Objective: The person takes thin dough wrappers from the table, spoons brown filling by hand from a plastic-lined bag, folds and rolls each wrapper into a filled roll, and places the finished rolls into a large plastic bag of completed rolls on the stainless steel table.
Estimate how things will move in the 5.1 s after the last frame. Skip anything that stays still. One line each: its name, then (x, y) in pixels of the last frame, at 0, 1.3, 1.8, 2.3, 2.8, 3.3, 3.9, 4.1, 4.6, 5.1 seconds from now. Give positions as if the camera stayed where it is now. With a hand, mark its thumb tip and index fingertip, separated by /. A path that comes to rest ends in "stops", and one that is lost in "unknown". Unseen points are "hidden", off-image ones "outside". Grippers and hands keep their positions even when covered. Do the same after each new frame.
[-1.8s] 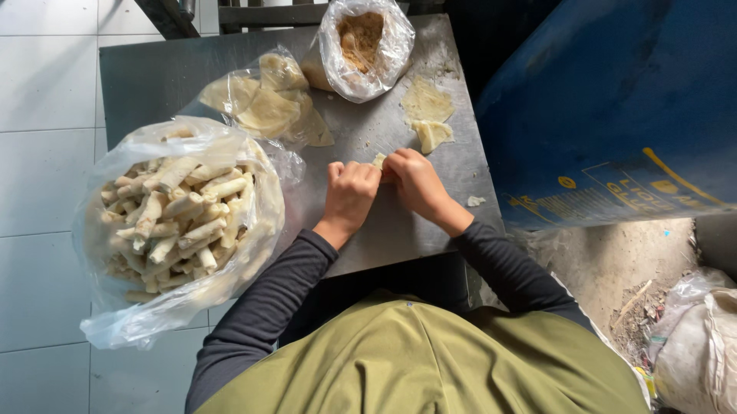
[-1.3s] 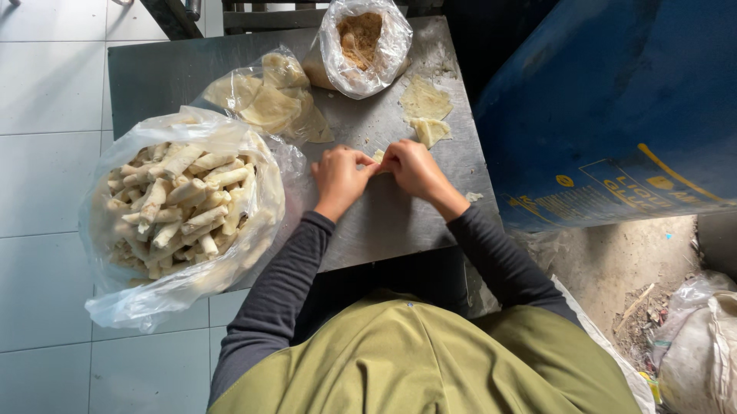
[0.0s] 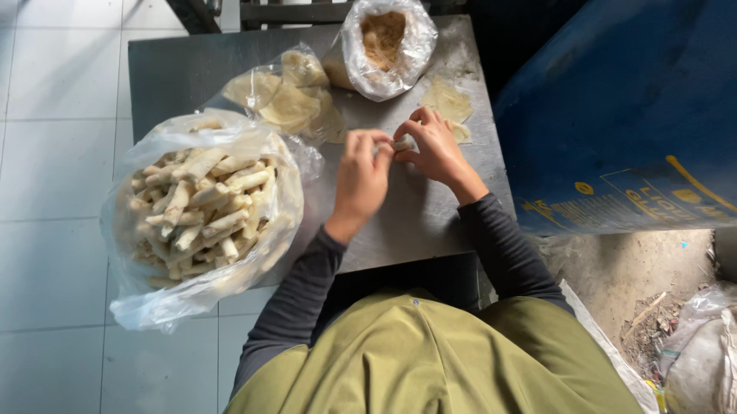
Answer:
doubled thin dough wrapper: (461, 133) (448, 137) (443, 124) (408, 164) (365, 181) (404, 200) (408, 167) (409, 167) (416, 165) (416, 165)
left hand: (391, 145)/(389, 137) (420, 179)/(429, 161) (439, 163)/(437, 129) (395, 155)/(396, 143) (361, 173)/(363, 167) (401, 204)/(401, 176) (398, 170)/(390, 145) (398, 171)/(393, 147) (397, 171)/(385, 161) (402, 168)/(395, 167)
right hand: (397, 146)/(397, 131) (461, 130)/(461, 119) (454, 134)/(453, 108) (434, 152)/(424, 147) (451, 125)/(447, 126) (424, 182)/(413, 172) (420, 160)/(424, 153) (421, 161)/(426, 155) (426, 108)/(431, 95) (395, 58)/(388, 51)

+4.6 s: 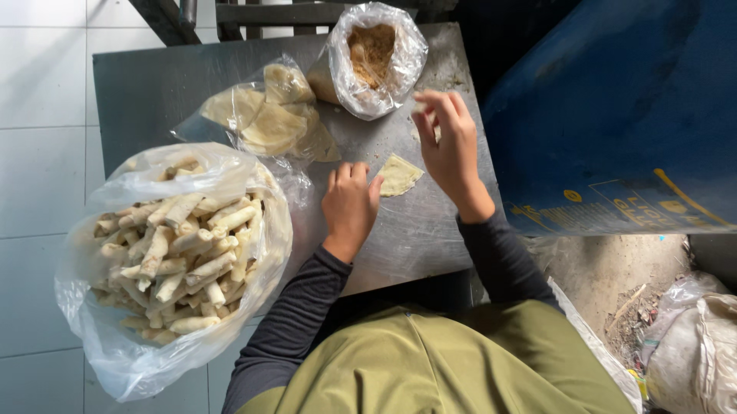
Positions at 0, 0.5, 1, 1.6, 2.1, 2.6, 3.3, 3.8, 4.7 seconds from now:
small clear plastic spoon: hidden (366, 55) (365, 52) (418, 78) (417, 170) (440, 151) (367, 68) stops
left hand: (381, 181)/(367, 171) (386, 178)/(379, 177) (391, 182)/(379, 175) (391, 179)/(380, 173) (380, 176)/(374, 162) (381, 170)/(382, 160) (398, 184)/(394, 182) (388, 184)/(394, 180) (394, 169)/(390, 168)
right hand: (410, 115)/(415, 101) (375, 60)/(366, 52) (359, 33)/(361, 27) (463, 60)/(452, 63) (442, 168)/(440, 165) (472, 154)/(471, 151) (417, 174)/(427, 170) (405, 185)/(402, 175) (397, 175)/(406, 169)

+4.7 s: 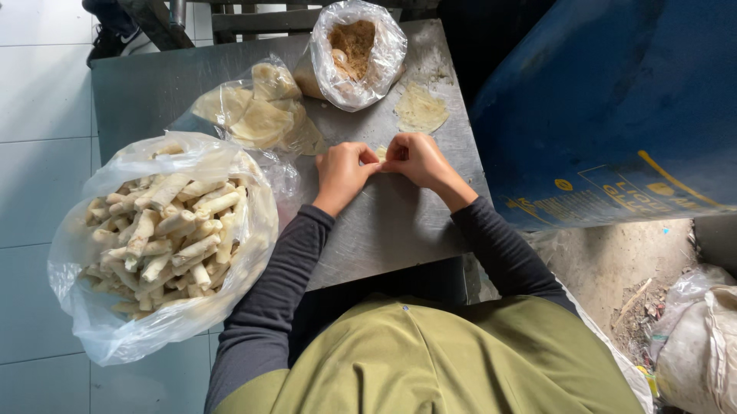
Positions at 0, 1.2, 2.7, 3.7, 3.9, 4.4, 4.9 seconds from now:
small clear plastic spoon: (342, 62) (342, 62) (342, 62) (342, 62) (342, 62) (348, 53) (396, 59)
left hand: (378, 165)/(374, 164) (382, 159)/(378, 156) (386, 162)/(377, 145) (379, 157)/(376, 148) (380, 164)/(375, 155) stops
right hand: (382, 170)/(390, 164) (384, 160)/(384, 151) (373, 131)/(371, 119) (414, 134)/(421, 125) (385, 100)/(385, 85) (344, 37)/(341, 33) (437, 48)/(425, 51)

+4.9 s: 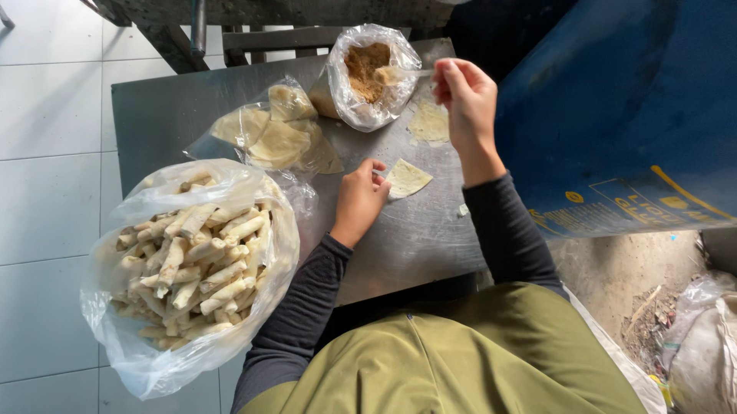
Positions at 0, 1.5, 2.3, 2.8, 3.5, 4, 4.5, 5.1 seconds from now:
thin dough wrapper: (407, 178) (410, 178) (403, 174) (402, 175) (400, 170) (398, 163) hidden hidden
small clear plastic spoon: (405, 74) (361, 87) hidden hidden hidden hidden hidden hidden
left hand: (388, 183)/(383, 168) (400, 185)/(394, 172) (401, 196)/(399, 189) (396, 171)/(398, 170) (403, 175)/(397, 170) (390, 139)/(379, 136) (380, 156)/(375, 149) (413, 164)/(406, 147)
right hand: (446, 62)/(435, 65) (408, 116)/(415, 101) (414, 193)/(409, 182) (406, 173)/(409, 171) (404, 174)/(407, 168) (389, 141)/(402, 132) (348, 172)/(348, 161) (398, 122)/(397, 110)

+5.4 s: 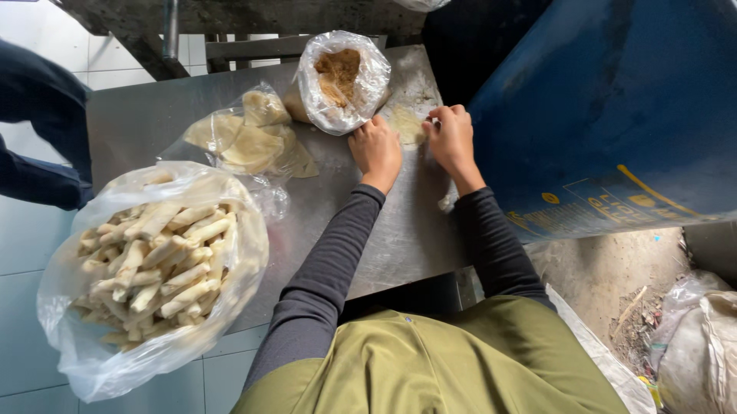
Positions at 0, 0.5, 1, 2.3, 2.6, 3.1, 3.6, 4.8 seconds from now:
thin dough wrapper: (405, 124) (418, 127) (384, 170) (320, 166) (328, 172) (319, 186) stops
thin dough wrapper: hidden hidden hidden hidden (383, 155) (364, 193) stops
left hand: (400, 126)/(380, 114) (394, 111)/(391, 112) (367, 161)/(364, 159) (349, 173)/(352, 174) (340, 177)/(343, 176) (345, 181)/(341, 181) (298, 194)/(296, 175) (350, 181)/(337, 164)
right hand: (419, 116)/(426, 104) (407, 112)/(416, 108) (392, 167)/(395, 156) (363, 193)/(365, 180) (416, 155)/(407, 148) (416, 164)/(414, 157) (303, 155)/(308, 144) (429, 147)/(429, 138)

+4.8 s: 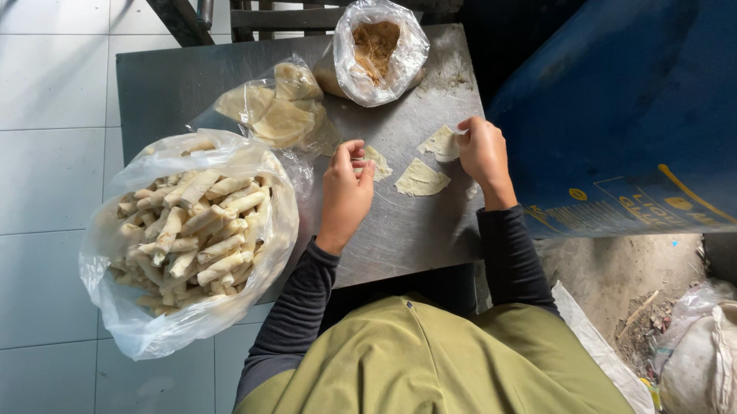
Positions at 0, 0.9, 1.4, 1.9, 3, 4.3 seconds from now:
thin dough wrapper: (441, 144) (373, 163) (358, 142) (370, 161) (373, 169) (373, 169)
small clear plastic spoon: hidden hidden hidden hidden (382, 72) (387, 47)
left hand: (375, 163)/(362, 145) (359, 157)/(346, 148) (352, 151)/(362, 156) (352, 157)/(350, 159) (355, 170)/(345, 165) (355, 170)/(351, 167)
right hand: (457, 133)/(458, 124) (387, 156)/(384, 153) (374, 135)/(370, 130) (388, 153)/(384, 150) (385, 80)/(387, 69) (406, 22)/(398, 23)

